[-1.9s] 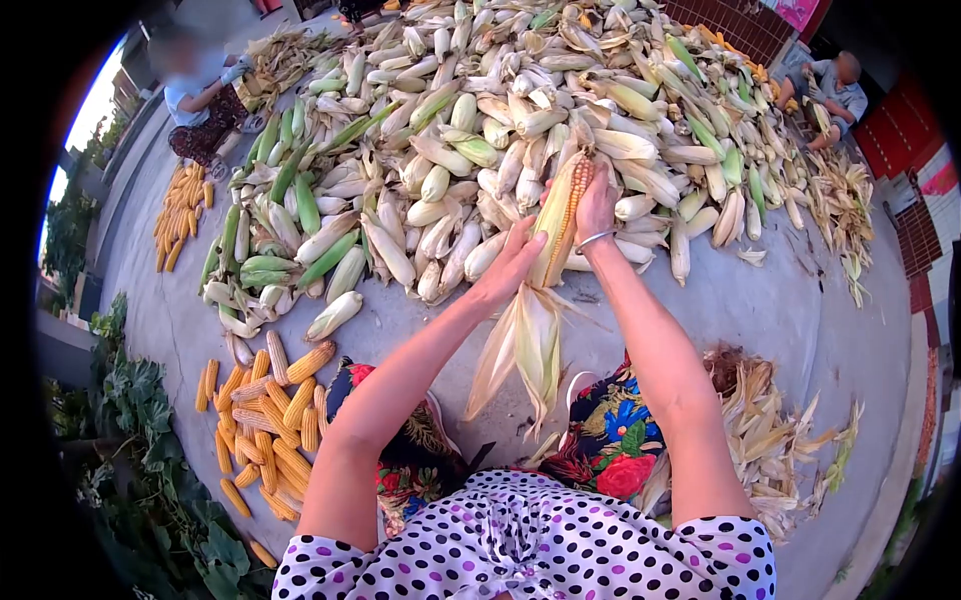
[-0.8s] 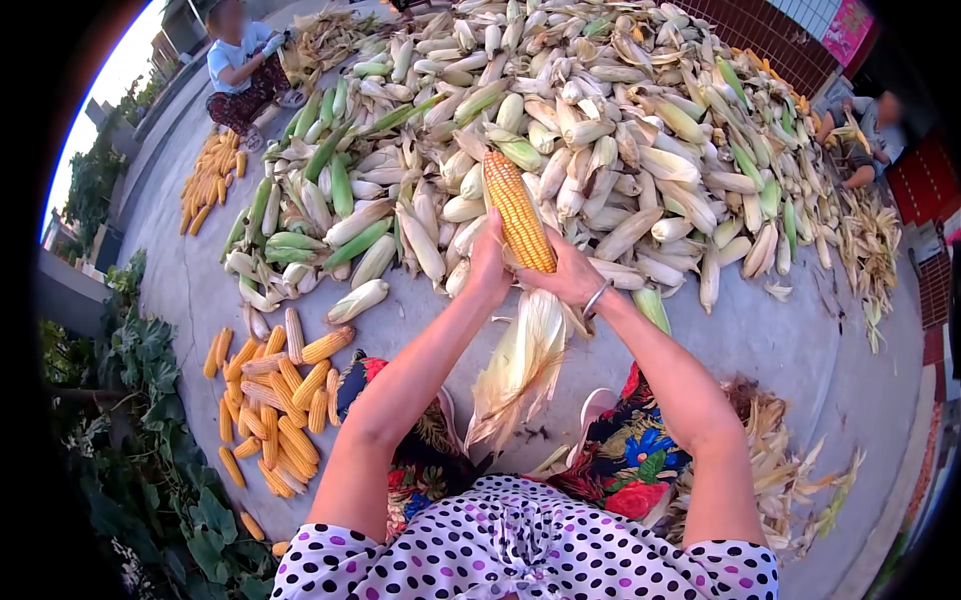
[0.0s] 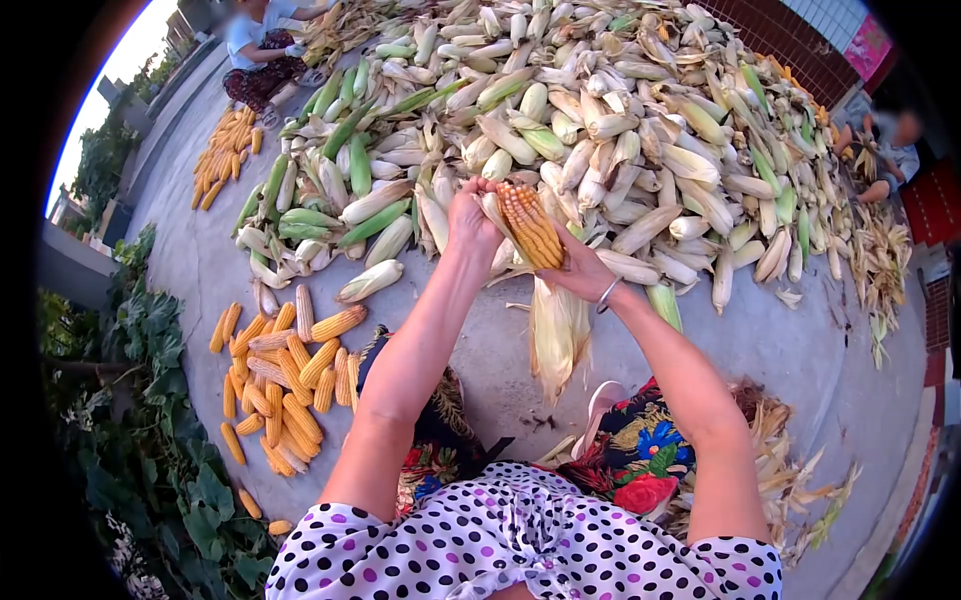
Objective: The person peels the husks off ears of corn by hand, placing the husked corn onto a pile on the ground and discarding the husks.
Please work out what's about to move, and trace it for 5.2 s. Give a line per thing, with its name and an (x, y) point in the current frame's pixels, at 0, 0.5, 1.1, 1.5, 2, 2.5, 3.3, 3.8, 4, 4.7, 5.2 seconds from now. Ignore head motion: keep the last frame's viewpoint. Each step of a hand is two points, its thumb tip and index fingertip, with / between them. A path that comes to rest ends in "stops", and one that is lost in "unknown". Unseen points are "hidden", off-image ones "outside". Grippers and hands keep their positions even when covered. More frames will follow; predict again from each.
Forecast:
ear of corn: (529, 228) (580, 228) (649, 237) (625, 228) (564, 273) (537, 275) (554, 306) (561, 299) (573, 308) (543, 284) (349, 279)
pale corn husk bunch: (557, 327) (551, 311) (613, 315) (601, 329) (646, 226) (564, 178) (644, 192) (657, 175) (669, 179) (748, 434) hidden
left hand: (472, 176)/(480, 180) (529, 167)/(533, 200) (583, 346)/(581, 326) (595, 286)/(601, 274) (561, 238)/(583, 254) (563, 252)/(566, 239) (587, 320)/(585, 285) (587, 319)/(584, 297) (599, 321)/(598, 306) (554, 234)/(578, 258) (375, 285)/(393, 259)
right hand: (540, 272)/(544, 217) (569, 200)/(566, 209) (687, 184)/(677, 193) (634, 180)/(630, 195) (541, 309)/(544, 286) (560, 261)/(569, 248) (606, 213)/(596, 220) (625, 194)/(612, 198) (636, 186)/(622, 196) (777, 437)/(790, 424) (672, 354)/(677, 350)

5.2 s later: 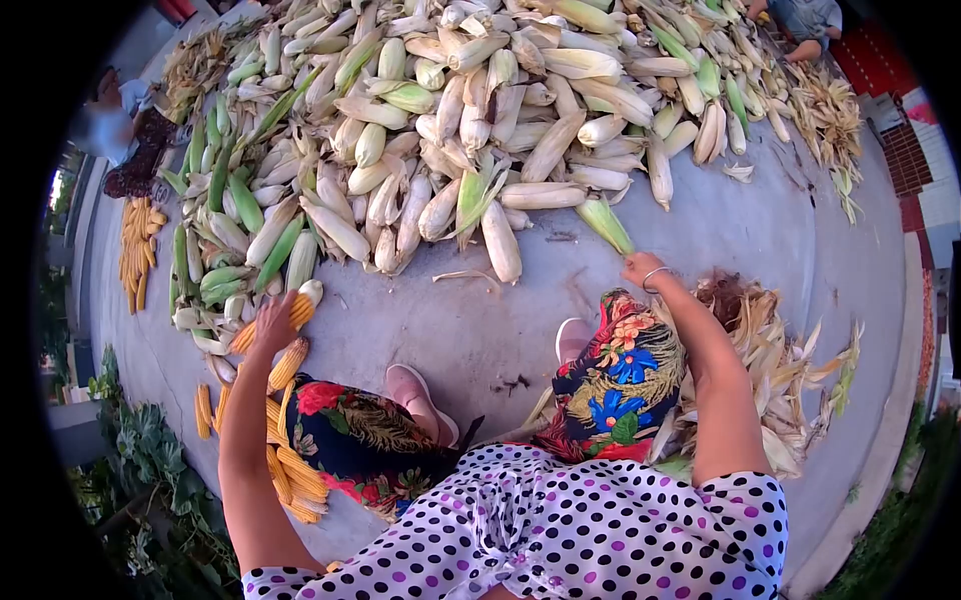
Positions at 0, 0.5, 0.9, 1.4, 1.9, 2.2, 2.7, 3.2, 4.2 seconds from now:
ear of corn: (273, 322) (267, 332) (262, 339) (257, 347) stops
ear of corn: (605, 225) (605, 225) (602, 224) (530, 266) (469, 298) (457, 296) (462, 307) (393, 237) (463, 224)
green corn husk bunch: hidden hidden hidden hidden hidden hidden hidden (438, 255) (558, 242)
left hand: (290, 326)/(295, 293) (303, 360)/(294, 351) (355, 298)/(354, 285) (495, 262)/(515, 224) (448, 261)/(457, 242) (435, 260)/(435, 252) (428, 243)/(424, 240) (295, 198)/(299, 192) (354, 170)/(339, 138)
right hand: (623, 274)/(627, 267) (612, 263)/(636, 249) (615, 256)/(624, 259) (567, 242)/(576, 226) (453, 253)/(468, 243) (452, 251)/(447, 232) (444, 251)/(443, 254) (457, 290)/(464, 282) (469, 253)/(464, 202)

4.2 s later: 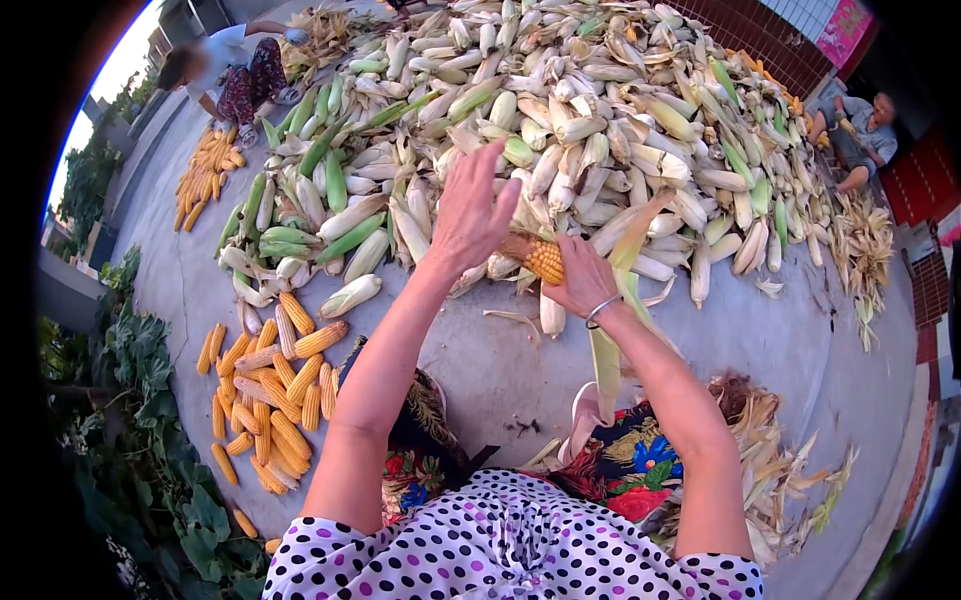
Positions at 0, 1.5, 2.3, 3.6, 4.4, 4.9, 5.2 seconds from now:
ear of corn: (550, 261) (670, 242) (624, 236) (577, 270) (641, 296) (625, 302) (618, 296)
green corn husk bunch: (623, 292) (636, 281) (606, 280) (683, 261) (761, 242) (686, 218) (692, 202)
left hand: (521, 180)/(508, 154) (545, 270)/(543, 288) (543, 216)/(545, 248) (592, 273)/(595, 275) (641, 351)/(640, 288) (609, 357)/(616, 297) (594, 344)/(611, 285)
right hand: (552, 282)/(561, 241) (725, 209)/(703, 214) (621, 195)/(628, 209) (601, 258)/(593, 270) (697, 232)/(674, 223) (665, 232)/(652, 232) (671, 221)/(654, 225)

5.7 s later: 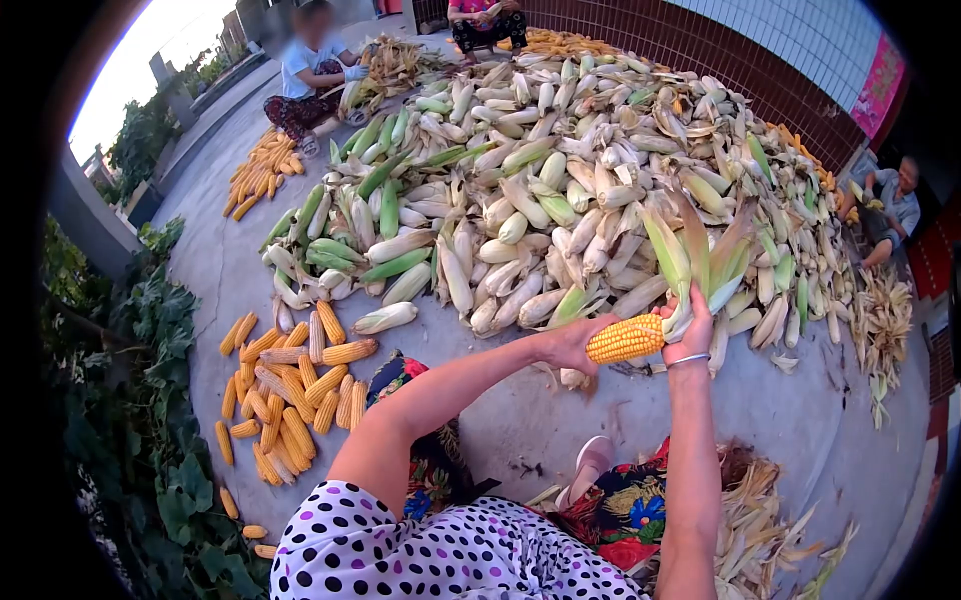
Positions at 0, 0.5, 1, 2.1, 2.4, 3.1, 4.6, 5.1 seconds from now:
ear of corn: (625, 340) (635, 337) (513, 292) hidden hidden hidden hidden hidden
ear of corn: (594, 344) (594, 344) (594, 344) (597, 308) (580, 300) (565, 275) (776, 337) (688, 320)
green corn husk bunch: (695, 262) (720, 245) (731, 388) (735, 573) stops
long pale husk leaf: hidden hidden hidden hidden hidden (543, 253) (517, 392) (517, 392)
left hand: (594, 368)/(626, 330) (633, 378)/(639, 345) (504, 318)/(505, 299) (469, 333)/(472, 329) (478, 314)/(479, 317) (538, 253)/(542, 265) (616, 376)/(611, 396) (597, 295)/(625, 333)
right hand: (695, 283)/(681, 285) (717, 267)/(703, 281) (746, 401)/(758, 393) (568, 365)/(587, 354) (561, 361)/(565, 365) (572, 337)/(589, 306) (745, 267)/(720, 275) (662, 275)/(642, 289)

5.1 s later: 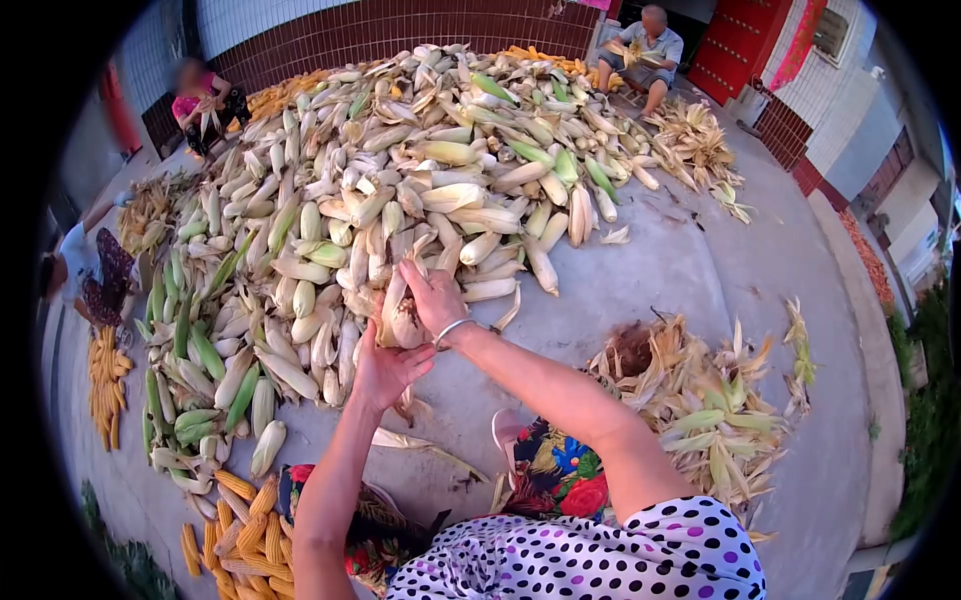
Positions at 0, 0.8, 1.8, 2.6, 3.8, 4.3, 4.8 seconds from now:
ear of corn: (401, 307) (435, 379) (367, 347) (342, 355) (352, 379) (394, 399) (407, 387)
pale corn husk bunch: hidden (487, 294) (340, 226) (318, 290) (344, 271) (413, 256) (432, 234)
brown tuft of corn silk: hidden (505, 246) (402, 404) stops
left hand: (372, 318)/(422, 329) (440, 403)/(448, 353) (367, 327)/(380, 323) (331, 330)/(355, 327) (350, 350)/(366, 353) (411, 396)/(402, 380) (428, 384)/(421, 374)
right hand: (409, 263)/(405, 286) (520, 224)/(508, 232) (410, 356)/(415, 365) (363, 342)/(378, 366) (391, 316)/(387, 327) (382, 315)/(380, 318) (396, 265)/(406, 293)

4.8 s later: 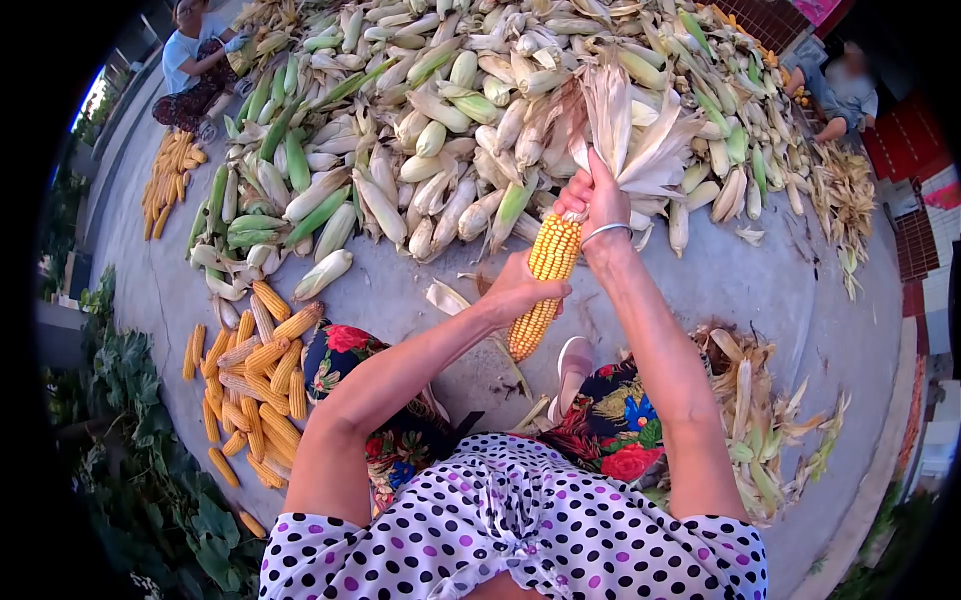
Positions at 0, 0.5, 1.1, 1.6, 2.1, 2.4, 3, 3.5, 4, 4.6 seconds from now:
ear of corn: (544, 283) (524, 252) (271, 353) hidden hidden hidden hidden hidden hidden hidden
small ear of corn in dry husk: hidden hidden (531, 230) (531, 230) (531, 230) (531, 218) (474, 290) (441, 235) (471, 205) (540, 228)
pale corn husk bunch: (628, 138) (660, 119) hidden hidden (725, 361) stops
left hand: (569, 291)/(562, 275) (554, 258)/(546, 242) (278, 334)/(271, 319) (393, 275)/(396, 258) (404, 267)/(409, 252) (409, 264)/(415, 249) (429, 245)/(428, 242) (424, 186)/(435, 191) (425, 161)/(454, 159) (463, 209)/(477, 214)
right hand: (593, 149)/(593, 184) (634, 141)/(633, 166) (688, 314)/(693, 305) (550, 261)/(554, 252) (539, 236)/(539, 227) (528, 227)/(532, 219) (474, 294)/(471, 297) (444, 268)/(445, 241) (476, 253)/(484, 203) (577, 162)/(554, 183)

